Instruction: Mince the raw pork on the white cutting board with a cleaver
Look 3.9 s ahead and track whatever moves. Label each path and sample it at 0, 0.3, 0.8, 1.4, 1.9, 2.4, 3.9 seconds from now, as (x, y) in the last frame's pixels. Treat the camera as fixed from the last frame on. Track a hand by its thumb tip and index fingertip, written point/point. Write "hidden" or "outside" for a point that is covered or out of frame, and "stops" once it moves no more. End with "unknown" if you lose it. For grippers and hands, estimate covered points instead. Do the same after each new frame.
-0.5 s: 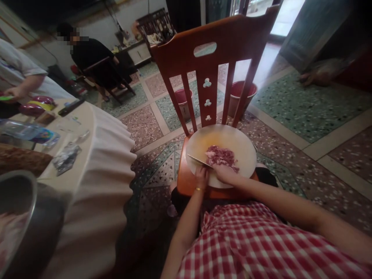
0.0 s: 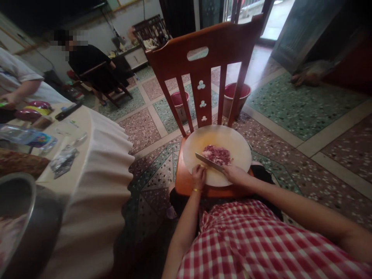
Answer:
steel cleaver with black handle: (210, 163) (200, 161) (215, 157) (218, 160) (217, 153) (225, 154) (241, 145)
left hand: (204, 170)/(205, 168) (203, 170)/(204, 167) (205, 163)/(206, 160) (194, 163)/(194, 161) (195, 166)/(195, 164) (228, 165)/(225, 153) (195, 161)/(198, 159)
right hand: (225, 171)/(224, 171) (215, 170)/(211, 168) (228, 164)/(228, 164) (233, 157)/(231, 157) (235, 155)/(231, 152) (234, 156)/(233, 157) (283, 150)/(259, 143)

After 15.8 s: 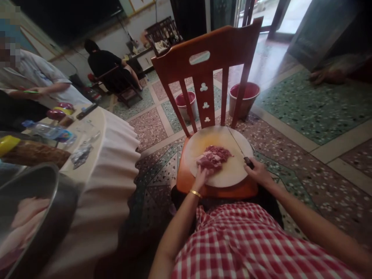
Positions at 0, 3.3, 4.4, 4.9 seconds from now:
steel cleaver with black handle: (238, 145) (212, 165) (203, 164) (208, 163)
left hand: (206, 170)/(204, 165) (99, 190)/(96, 184) (200, 168)/(202, 164) (202, 167)/(204, 164)
right hand: (246, 165)/(245, 162) (226, 177)/(225, 176) (218, 175)/(214, 171) (222, 174)/(218, 169)

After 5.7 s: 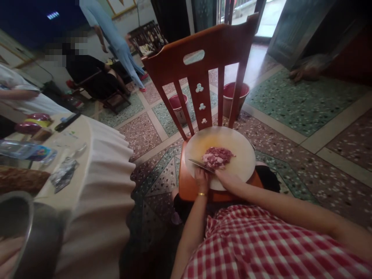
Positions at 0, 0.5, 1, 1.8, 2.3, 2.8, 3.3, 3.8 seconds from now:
steel cleaver with black handle: (202, 166) (200, 165) (212, 165) (217, 164) (216, 164) (216, 164) (211, 168) (214, 165)
right hand: (221, 176)/(217, 174) (217, 174)/(212, 171) (230, 178)/(227, 175) (233, 176)/(231, 173) (232, 177)/(228, 169) (231, 177)/(228, 172) (225, 177)/(221, 174) (234, 178)/(231, 176)

